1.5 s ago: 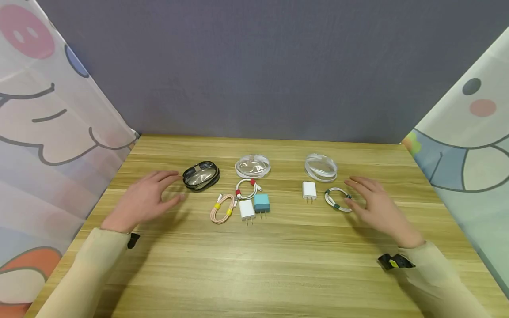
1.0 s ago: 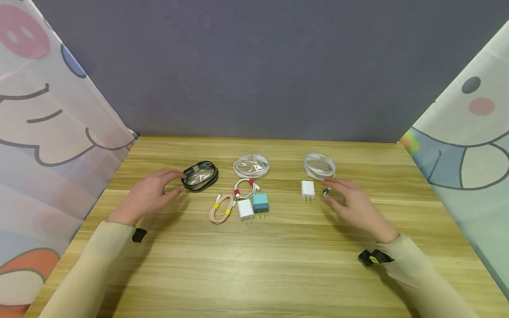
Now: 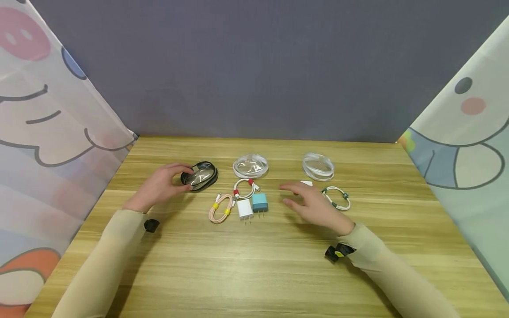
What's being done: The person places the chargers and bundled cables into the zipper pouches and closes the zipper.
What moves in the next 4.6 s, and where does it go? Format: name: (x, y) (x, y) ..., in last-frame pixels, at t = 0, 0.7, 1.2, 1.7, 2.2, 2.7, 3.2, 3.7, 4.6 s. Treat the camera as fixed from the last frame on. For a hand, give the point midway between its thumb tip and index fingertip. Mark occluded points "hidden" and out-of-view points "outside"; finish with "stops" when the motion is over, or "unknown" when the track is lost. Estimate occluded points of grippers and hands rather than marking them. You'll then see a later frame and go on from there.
right hand: (282, 196) (255, 202) (239, 204) (227, 204) (224, 198) (220, 199) (220, 201) (224, 203) (227, 198)

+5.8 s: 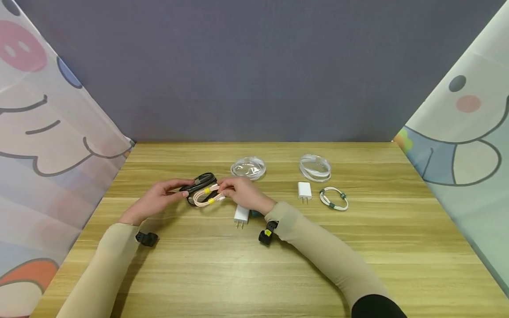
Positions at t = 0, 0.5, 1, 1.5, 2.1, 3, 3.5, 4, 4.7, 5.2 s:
right hand: (217, 195) (217, 194) (216, 190) (216, 188) (214, 189) (215, 189) (216, 190) (217, 189) (225, 196) (234, 210)

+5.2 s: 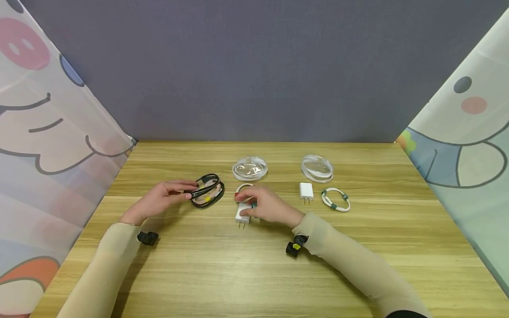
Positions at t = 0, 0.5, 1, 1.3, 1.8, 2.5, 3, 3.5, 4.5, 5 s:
white wall charger: (243, 213) (243, 212) (241, 211) (240, 208) (234, 201) (217, 198) (213, 194) (211, 192) stops
right hand: (235, 210) (237, 216) (236, 213) (235, 209) (228, 201) (213, 198) (207, 196) (209, 194) (212, 192) (234, 213)

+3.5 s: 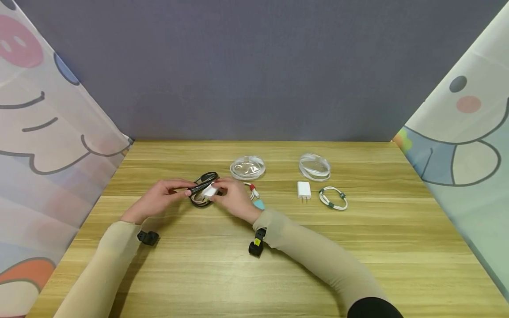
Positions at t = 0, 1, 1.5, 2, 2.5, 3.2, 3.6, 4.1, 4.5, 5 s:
black-rimmed clear zipper pouch: (204, 189) (204, 189) (207, 193) (212, 200) (224, 210) (248, 215) (261, 216) (259, 218) (263, 213) (264, 208)
pink coiled cable with yellow ties: hidden hidden (208, 199) (213, 207) (225, 217) hidden hidden hidden hidden hidden
white wall charger: (209, 192) (206, 192) (207, 195) (212, 200) (223, 210) (246, 214) (258, 216) (256, 218) (261, 214) (265, 210)
teal wall charger: (259, 205) (259, 205) (256, 206) (254, 207) (259, 194) (261, 189) stops
left hand: (189, 191) (189, 191) (190, 198) (196, 208) (209, 218) (237, 224) (250, 225) (247, 227) (249, 222) (255, 221)
right hand: (207, 194) (210, 191) (232, 212) (249, 225) (255, 213) (264, 208) (273, 206) (273, 210) (273, 202) (275, 198)

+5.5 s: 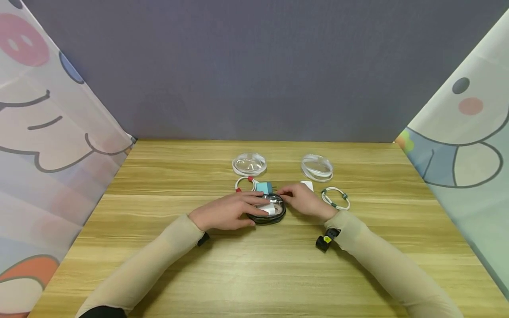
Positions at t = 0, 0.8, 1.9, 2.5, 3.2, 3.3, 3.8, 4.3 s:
right hand: (279, 198) (281, 201) (292, 218) (291, 224) (292, 223) (292, 223) (293, 214) (295, 217)

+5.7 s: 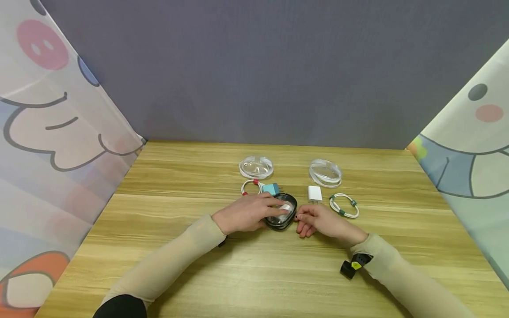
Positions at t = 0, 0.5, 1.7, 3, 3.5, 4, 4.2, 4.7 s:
right hand: (299, 224) (300, 216) (303, 232) (304, 214) (304, 215) (309, 223) (309, 228) (303, 237)

